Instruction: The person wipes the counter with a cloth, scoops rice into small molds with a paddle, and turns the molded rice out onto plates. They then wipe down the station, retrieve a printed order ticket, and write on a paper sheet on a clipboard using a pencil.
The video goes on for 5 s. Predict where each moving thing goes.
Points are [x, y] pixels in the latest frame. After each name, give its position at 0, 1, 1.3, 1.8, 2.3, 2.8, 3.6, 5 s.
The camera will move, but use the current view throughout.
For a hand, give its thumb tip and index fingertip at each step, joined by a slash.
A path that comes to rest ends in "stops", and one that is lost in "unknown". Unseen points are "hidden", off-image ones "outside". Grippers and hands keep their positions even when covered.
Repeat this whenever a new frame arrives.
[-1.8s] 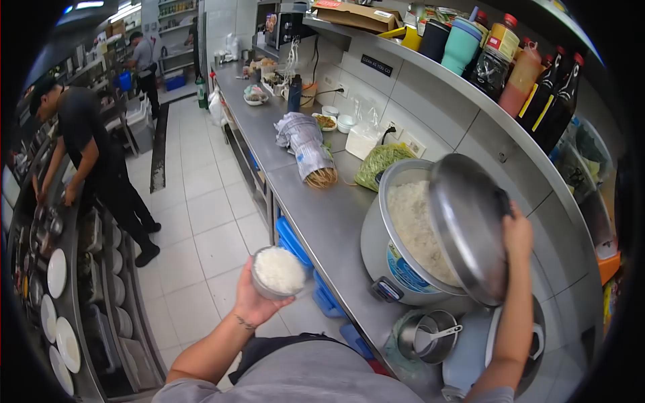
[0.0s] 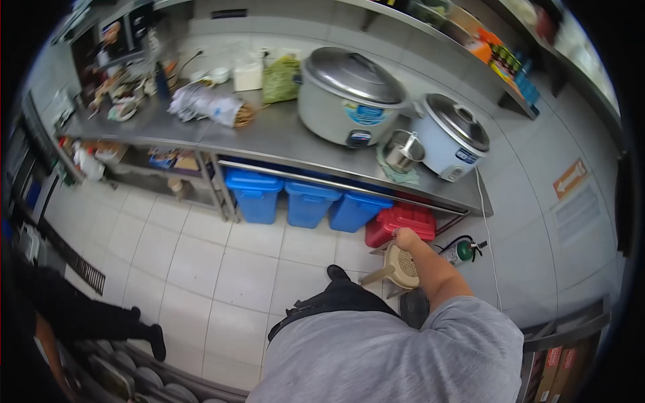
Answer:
small steel pot: [403, 150] [400, 152] [391, 160] [381, 174] [373, 187] [375, 176] [374, 182] [361, 188]
white rice paddle: [405, 148] [405, 154] [395, 159] [382, 169] [374, 182] [376, 171] [376, 178] [361, 181]
green wiping cloth: [399, 173] [399, 173] [390, 163] [397, 123] [392, 140] [465, 202] [381, 172] [351, 161]
left hand: [128, 402]/outside [397, 161]/[395, 162] [393, 170]/[385, 169] [383, 188]/[385, 185] [379, 200]/[365, 198] [377, 189]/[366, 186] [376, 203]/[374, 203] [372, 206]/[360, 204]
right hand: [393, 241]/[393, 236] [427, 174]/[425, 170] [393, 154]/[394, 146] [385, 112]/[384, 107] [389, 138]/[396, 133] [461, 196]/[469, 197] [391, 179]/[388, 167] [348, 168]/[342, 154]

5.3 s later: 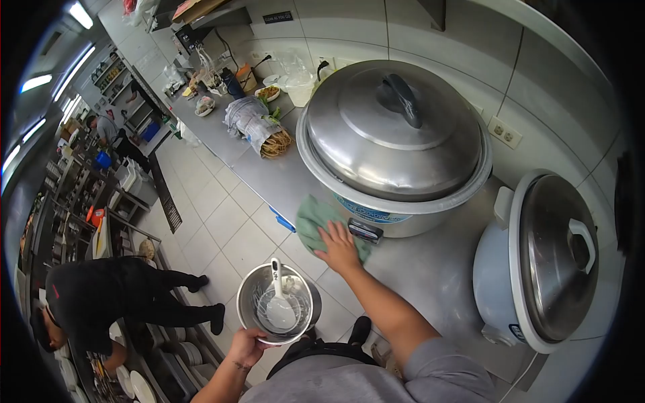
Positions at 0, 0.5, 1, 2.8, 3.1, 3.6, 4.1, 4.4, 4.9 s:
small steel pot: [277, 303] [359, 301] [441, 274] hidden hidden hidden hidden hidden hidden
white rice paddle: [278, 301] [360, 298] [437, 273] hidden hidden hidden hidden hidden hidden
green wiping cloth: [328, 229] [436, 282] [426, 315] hidden hidden hidden hidden hidden hidden
left hand: [263, 331]/[269, 319] [330, 325]/[338, 309] [418, 287]/[417, 261] [166, 225]/[167, 232] [155, 190]/[155, 198] [165, 172]/[165, 176] [159, 152]/[157, 160] [163, 156]/[163, 160] [150, 168]/[150, 174]
right hand: [317, 253]/[322, 228] [421, 284]/[443, 276] [481, 323]/[485, 313] [158, 141]/[161, 142] [187, 153]/[190, 154] [167, 132]/[169, 133] [184, 149]/[187, 154] [183, 140]/[185, 143] [173, 128]/[177, 127]

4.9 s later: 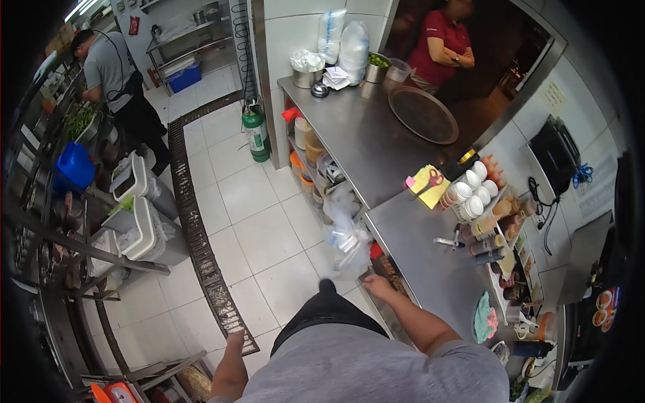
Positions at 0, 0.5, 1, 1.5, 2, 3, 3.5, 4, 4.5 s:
clear tub of stationery: [331, 169] [331, 169] [327, 167] [320, 171] [296, 186] hidden hidden hidden hidden
left hand: [244, 328]/[238, 331] [291, 210]/[289, 198] [330, 166]/[334, 165] [301, 166]/[302, 158] [277, 179]/[279, 169] [301, 152]/[297, 154] [269, 212]/[263, 213] [318, 263]/[312, 259] [451, 388]/[453, 388]
right hand: [361, 285]/[366, 278] [328, 239]/[330, 240] [330, 233]/[331, 235] [316, 220]/[318, 222] [309, 174]/[315, 166] [334, 232]/[340, 227] [330, 289]/[335, 290] [315, 374]/[312, 375] [404, 395]/[400, 393]

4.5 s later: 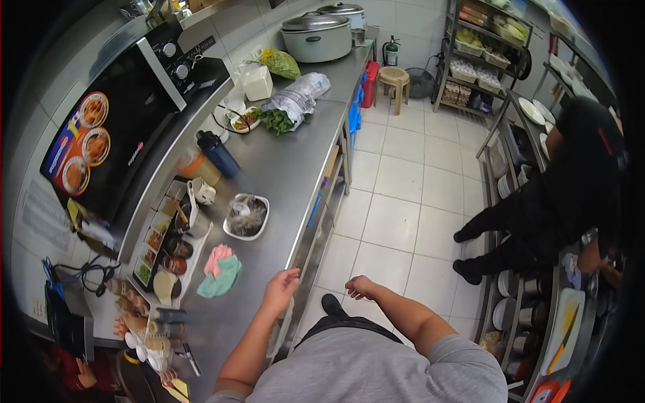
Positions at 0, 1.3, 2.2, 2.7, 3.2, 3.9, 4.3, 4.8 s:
clipboard with paper sheets: hidden [395, 167] [305, 174] [296, 179] [293, 176] [289, 173] stops
left hand: [296, 281]/[296, 272] [271, 188]/[269, 182] [312, 198]/[301, 180] [307, 198]/[292, 186] unknown
right hand: [345, 286]/[345, 289] [440, 157]/[437, 157] [369, 133]/[366, 142] [446, 150]/[444, 152] unknown

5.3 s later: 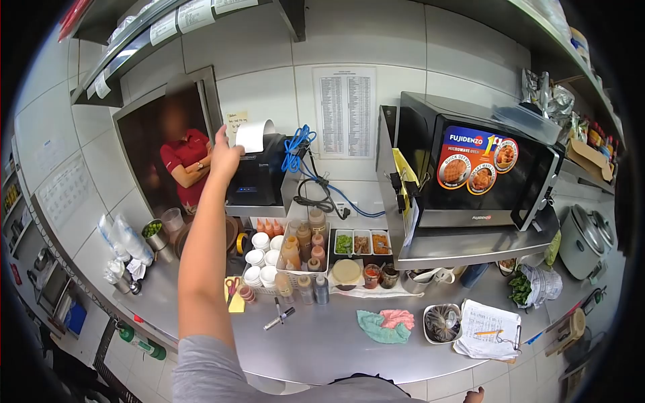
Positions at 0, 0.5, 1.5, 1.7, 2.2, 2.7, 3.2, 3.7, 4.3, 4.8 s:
yellow pencil on a string: [489, 332] [489, 332] [485, 333] [481, 336] [536, 320] [524, 348] [486, 342] stops
white printer ticket: [252, 135] [235, 162] [480, 351] [487, 360] [489, 345] [491, 343] [489, 348] stops
left hand: [238, 150]/[228, 129] [204, 166]/[212, 155] [481, 343]/[486, 329] [488, 350]/[493, 342] [484, 342]/[489, 332] [486, 352]/[487, 342] stops
right hand: [468, 390]/[480, 386] outside [488, 337]/[488, 328] [491, 333]/[489, 330] [547, 312]/[547, 307] [529, 343]/[528, 343] [488, 330]/[492, 329] stops

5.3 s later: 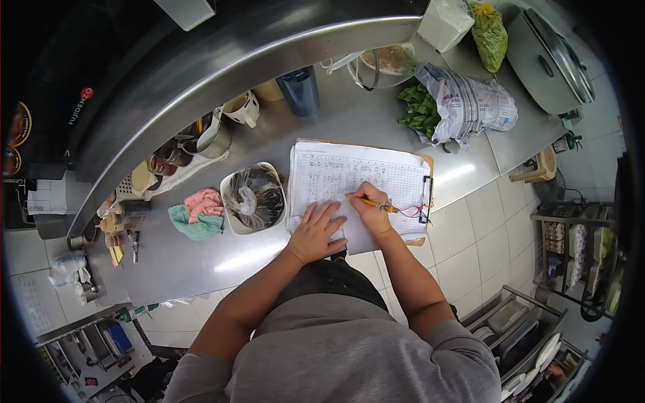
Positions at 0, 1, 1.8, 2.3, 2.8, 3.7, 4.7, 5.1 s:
yellow pencil on a string: [372, 203] [367, 205] [368, 206] [369, 207] [371, 206] [380, 203] [376, 203] [329, 212]
right hand: [351, 198]/[357, 200] [346, 202]/[355, 203] [348, 202]/[356, 204] [350, 202]/[357, 204] [351, 202]/[359, 203] [355, 201]/[362, 203] [356, 199]/[363, 201] [319, 206]/[319, 196]

